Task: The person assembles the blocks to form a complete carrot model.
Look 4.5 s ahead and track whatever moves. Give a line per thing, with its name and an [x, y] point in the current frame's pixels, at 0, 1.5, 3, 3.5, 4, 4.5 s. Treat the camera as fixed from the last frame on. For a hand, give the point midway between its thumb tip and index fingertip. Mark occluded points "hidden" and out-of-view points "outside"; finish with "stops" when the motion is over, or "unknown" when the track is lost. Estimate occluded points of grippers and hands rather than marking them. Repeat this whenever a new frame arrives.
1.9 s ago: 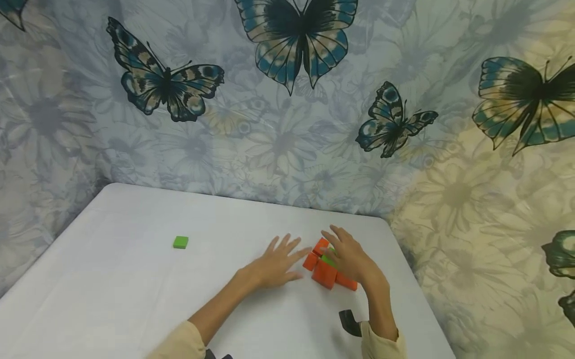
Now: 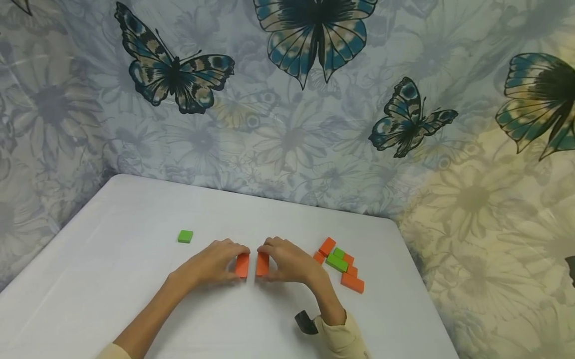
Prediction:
orange rectangular block: [262, 264] [251, 269] stops
orange rectangular block: [352, 283] [352, 283] [346, 286] [336, 286] [286, 271] [264, 270]
left hand: [251, 268] [252, 272] [252, 284] stops
right hand: [267, 268] [255, 275] [355, 289] [342, 293] [287, 275] [266, 276]

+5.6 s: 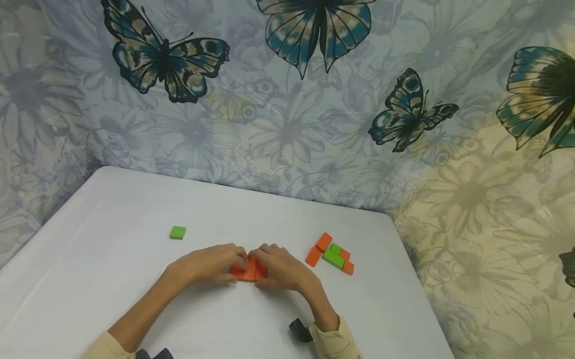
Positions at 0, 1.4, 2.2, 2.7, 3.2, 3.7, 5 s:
orange square block: [345, 255] [365, 267] [322, 252] [249, 292] [242, 292] [241, 287] [242, 287]
right hand: [259, 272] [372, 269] [331, 256] [257, 293] [250, 295] [249, 291] [359, 274]

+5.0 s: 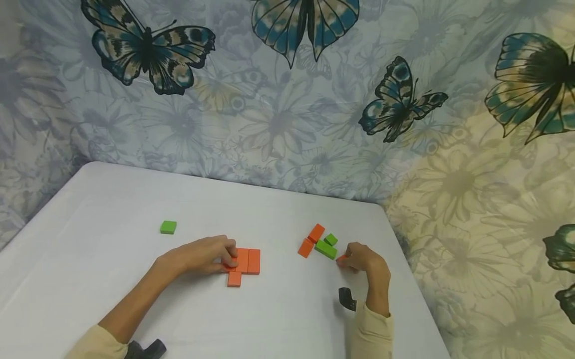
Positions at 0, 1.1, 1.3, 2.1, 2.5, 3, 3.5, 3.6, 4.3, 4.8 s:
orange square block: [342, 260] [304, 261] [281, 267] [247, 278] stops
right hand: [351, 263] [314, 265] [290, 271] [257, 282] [255, 282] [277, 254] [318, 238] [326, 234] [318, 238] [315, 232]

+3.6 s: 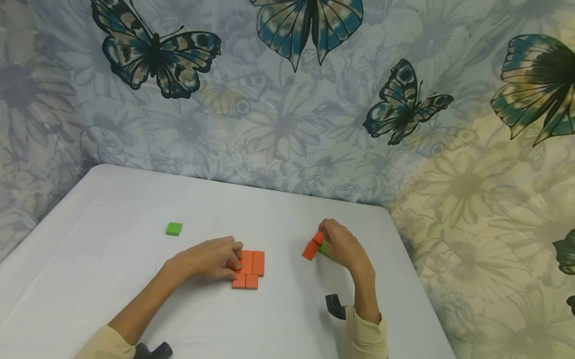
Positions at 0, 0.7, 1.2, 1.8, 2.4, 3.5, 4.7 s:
orange rectangular block: [319, 238] [312, 230] [311, 231] [283, 250] [246, 295] [255, 306] [243, 294]
right hand: [330, 236] [323, 240] [319, 234] [291, 255] [261, 299] [274, 313] [262, 301]

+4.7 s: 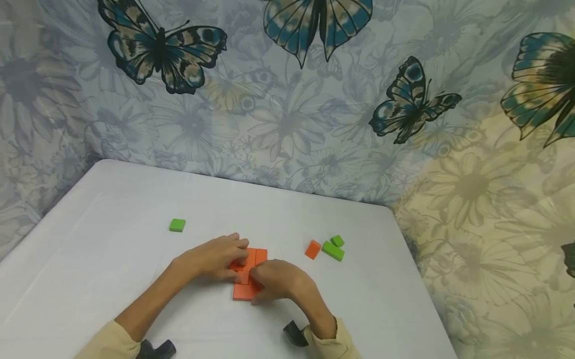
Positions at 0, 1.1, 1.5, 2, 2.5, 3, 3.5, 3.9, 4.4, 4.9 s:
orange triangular block: [313, 249] [313, 249] [310, 250] [301, 259] [299, 252] [301, 257] [288, 269] [247, 303] stops
right hand: [264, 299] [277, 277] [319, 250] [308, 253] [309, 258] [307, 261] [298, 276] [258, 308] [251, 310] [252, 310]

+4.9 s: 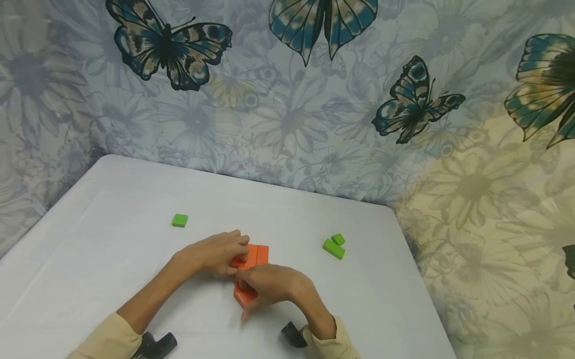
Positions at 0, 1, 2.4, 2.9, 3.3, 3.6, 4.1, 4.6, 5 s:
green rectangular block: [333, 249] [331, 246] [257, 232] [252, 237] stops
left hand: [246, 272] [247, 283] stops
right hand: [253, 305] [345, 254] [269, 236] [260, 239] [259, 240] [260, 239] [260, 239] [312, 234] [345, 248]

